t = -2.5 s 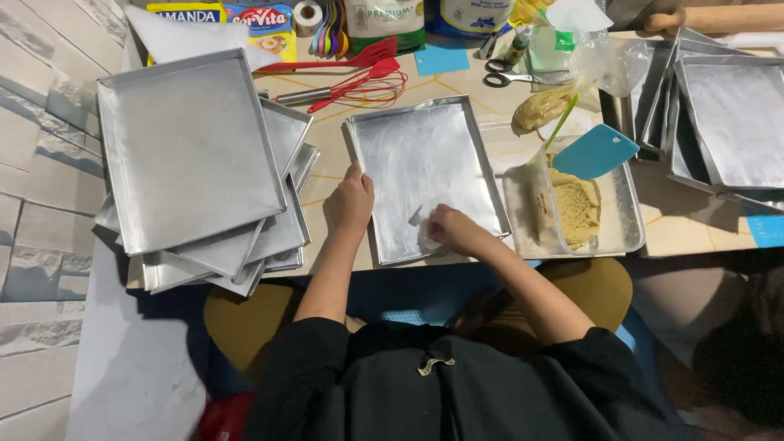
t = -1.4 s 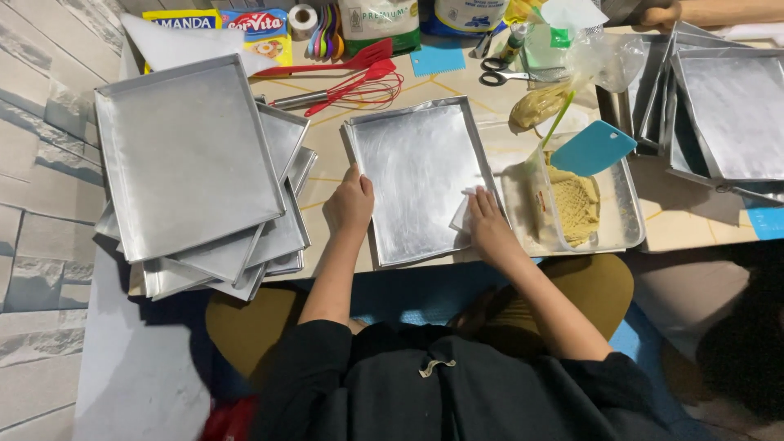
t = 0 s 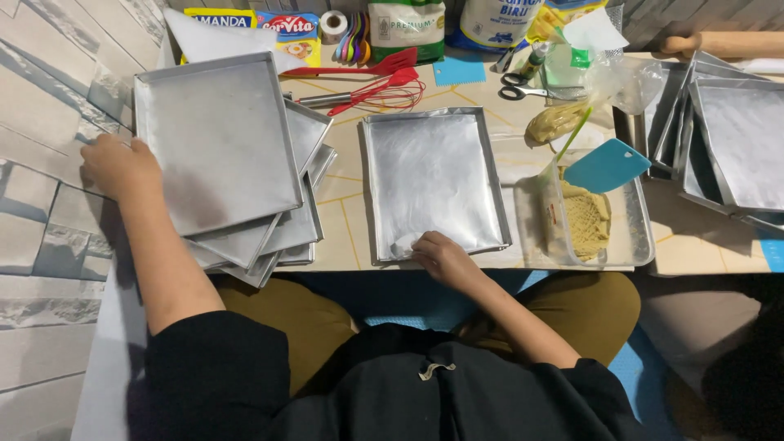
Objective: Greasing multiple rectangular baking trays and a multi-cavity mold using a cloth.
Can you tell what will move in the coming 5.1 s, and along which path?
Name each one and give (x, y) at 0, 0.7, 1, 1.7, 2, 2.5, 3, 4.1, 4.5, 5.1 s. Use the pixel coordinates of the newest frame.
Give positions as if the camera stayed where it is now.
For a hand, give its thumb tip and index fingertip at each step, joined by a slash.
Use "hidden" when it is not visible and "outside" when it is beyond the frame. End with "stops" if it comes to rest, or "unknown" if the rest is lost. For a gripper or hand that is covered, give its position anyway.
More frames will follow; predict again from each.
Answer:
small white cloth: (405, 246) (479, 210) (549, 198) (527, 199) (523, 191) (512, 175) (514, 180) (402, 147) (390, 152) (396, 241)
rectangular metal baking tray: (434, 184) (434, 184) (434, 184) (434, 184) (434, 184) (492, 240) (501, 154) stops
rectangular metal baking tray: (217, 145) (226, 120) (387, 137) (429, 175) (431, 178) (428, 178) (439, 198) stops
left hand: (129, 141)/(118, 143) (127, 130)/(138, 127) (300, 152)/(296, 143) (382, 204)/(376, 198) (382, 203)/(373, 198) (380, 200)/(369, 197) (370, 191)/(368, 201) (377, 190)/(370, 175) stops
right hand: (415, 257)/(413, 251) (480, 221)/(482, 224) (546, 209)/(544, 212) (526, 211)/(527, 213) (520, 204)/(521, 205) (512, 181)/(515, 185) (516, 190)/(518, 189) (392, 165)/(403, 139) (381, 176)/(370, 150) (407, 245)/(389, 239)

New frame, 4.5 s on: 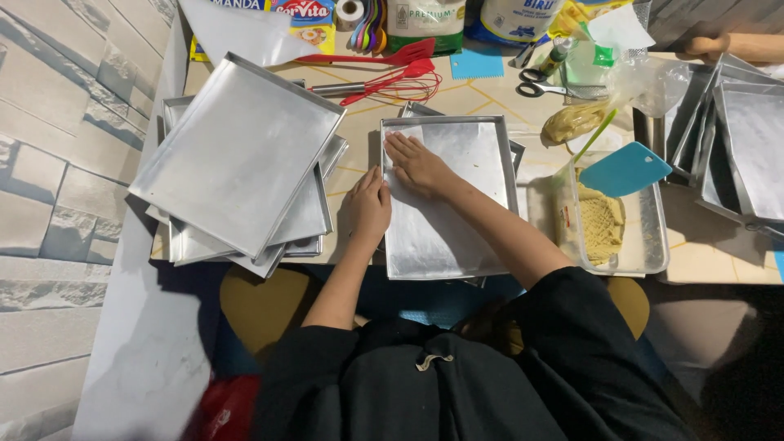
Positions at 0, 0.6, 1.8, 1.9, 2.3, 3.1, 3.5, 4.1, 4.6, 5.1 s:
small white cloth: (402, 145) (405, 237) (442, 225) (465, 193) (473, 130) (487, 120) (489, 176) (489, 177) (488, 169) (496, 248)
left hand: (385, 182)/(381, 167) (387, 182)/(381, 166) (383, 163)/(382, 155) stops
right hand: (392, 169)/(382, 142) (416, 241)/(398, 234) (457, 232)/(440, 224) (463, 197)/(450, 188) (478, 145)/(466, 137) (497, 135)/(483, 123) (496, 199)/(486, 184) (502, 191)/(485, 173) (495, 188)/(488, 182) (505, 267)/(502, 266)

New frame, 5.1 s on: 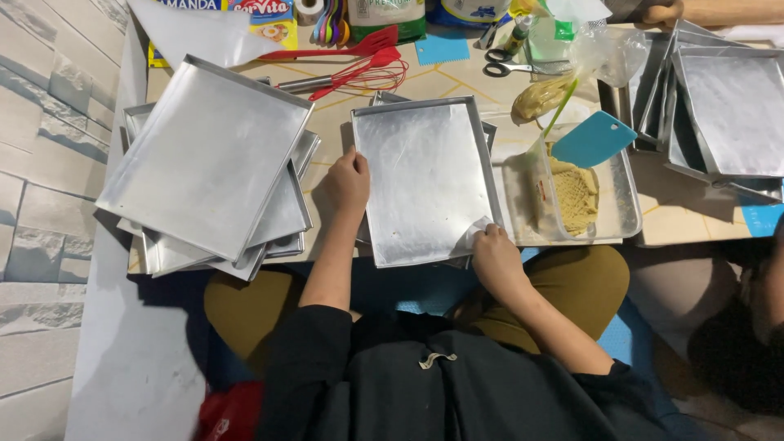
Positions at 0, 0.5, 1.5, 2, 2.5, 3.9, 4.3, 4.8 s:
small white cloth: (478, 232) (387, 219) (424, 195) (457, 225) (431, 159) (469, 142) (459, 204) (414, 229)
right hand: (488, 249)/(485, 248) (401, 217)/(390, 216) (430, 202)/(423, 201) (464, 238)/(459, 236) (439, 163)/(433, 162) (474, 144)/(471, 141) (468, 212)/(463, 211) (426, 231)/(418, 231)

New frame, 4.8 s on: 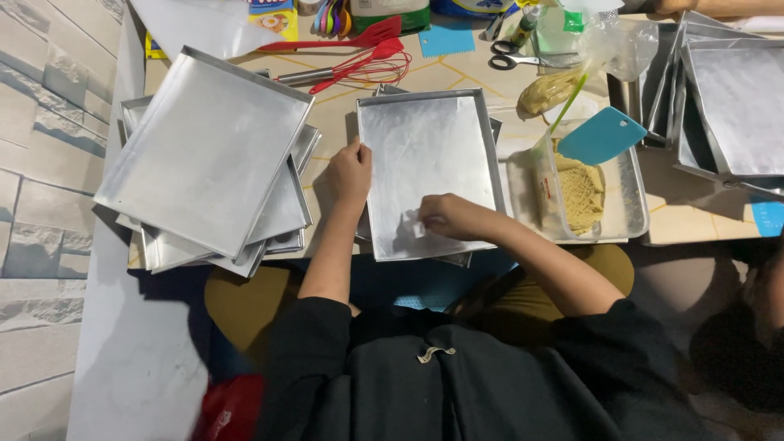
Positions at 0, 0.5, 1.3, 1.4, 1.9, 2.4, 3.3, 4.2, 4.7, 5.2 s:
small white cloth: (418, 225) (477, 223) (478, 218) (453, 214) (456, 234) (482, 216) (500, 191) (490, 142) (509, 185) (522, 213)
right hand: (429, 227)/(421, 227) (488, 233)/(488, 236) (485, 230)/(479, 227) (468, 217)/(461, 212) (465, 246)/(463, 246) (491, 224)/(489, 223) (502, 202)/(495, 193) (494, 145)/(492, 136) (500, 209)/(499, 212) (498, 229)/(497, 231)

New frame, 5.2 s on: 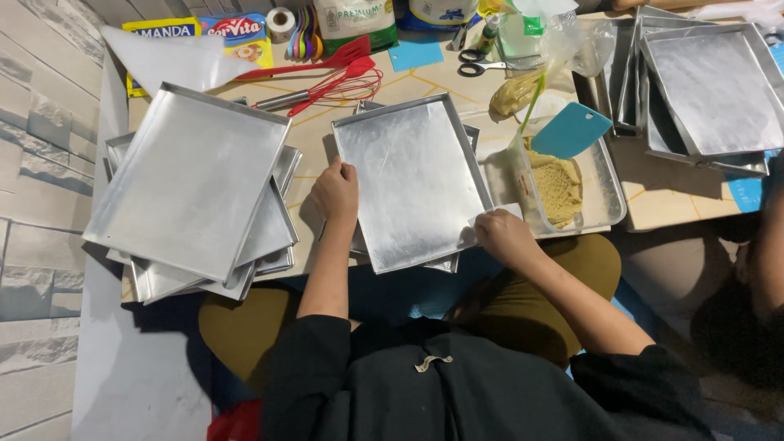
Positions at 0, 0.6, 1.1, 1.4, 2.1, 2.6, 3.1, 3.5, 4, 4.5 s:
small white cloth: (505, 213) (484, 199) (477, 234) (495, 197) (487, 217) (495, 211) (502, 212) (502, 202) (537, 188) (518, 172)
rectangular metal baking tray: (410, 183) (412, 181) (414, 182) (411, 181) (412, 183) (395, 249) stops
rectangular metal baking tray: (190, 180) (190, 180) (190, 180) (190, 180) (190, 180) (204, 181) (201, 177) (276, 116) (412, 163) (413, 169)
left hand: (343, 167)/(343, 162) (342, 167)/(341, 161) (344, 168)/(342, 160) (342, 168)/(342, 163) (348, 154)/(325, 143) (139, 152)/(124, 147) (116, 159)/(122, 157) (190, 130)/(176, 117) (384, 204)/(356, 198) (381, 231)/(372, 215)
right hand: (483, 232)/(483, 233) (503, 203)/(487, 199) (475, 251)/(467, 250) (498, 194)/(485, 193) (491, 220)/(477, 217) (501, 215)/(489, 212) (505, 214)/(494, 214) (505, 200)/(496, 195) (557, 181)/(546, 172) (524, 169)/(521, 165)

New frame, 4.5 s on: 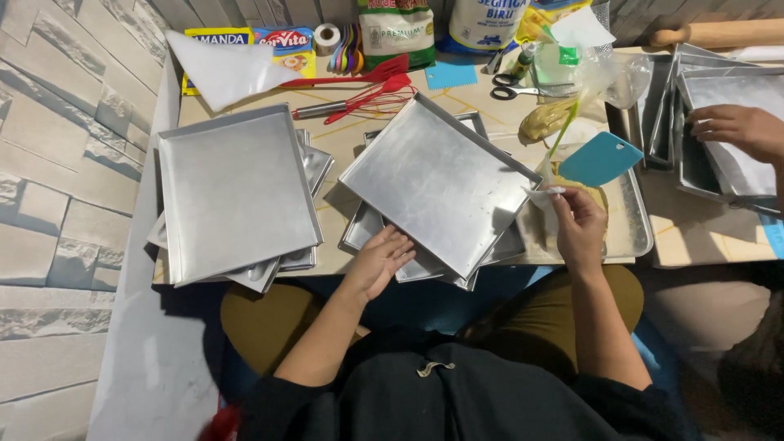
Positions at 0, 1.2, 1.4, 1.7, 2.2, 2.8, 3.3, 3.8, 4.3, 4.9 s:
small white cloth: (545, 195) (408, 154) (383, 193) (415, 108) (366, 169) (421, 231) (467, 257) (491, 236) (502, 163) (479, 198)
left hand: (404, 241)/(395, 225) (355, 185)/(346, 175) (356, 182)/(345, 177) (355, 185)/(350, 179) (355, 182)/(344, 179) (348, 183)/(341, 182) (344, 181)/(336, 181) (360, 180)/(345, 175) stops
right hand: (552, 193)/(549, 189) (418, 160)/(407, 149) (402, 193)/(385, 185) (428, 118)/(420, 98) (379, 173)/(366, 158) (430, 243)/(412, 206) (475, 270)/(454, 246) (493, 249)/(474, 232) (508, 175)/(501, 175) (479, 205)/(472, 202)

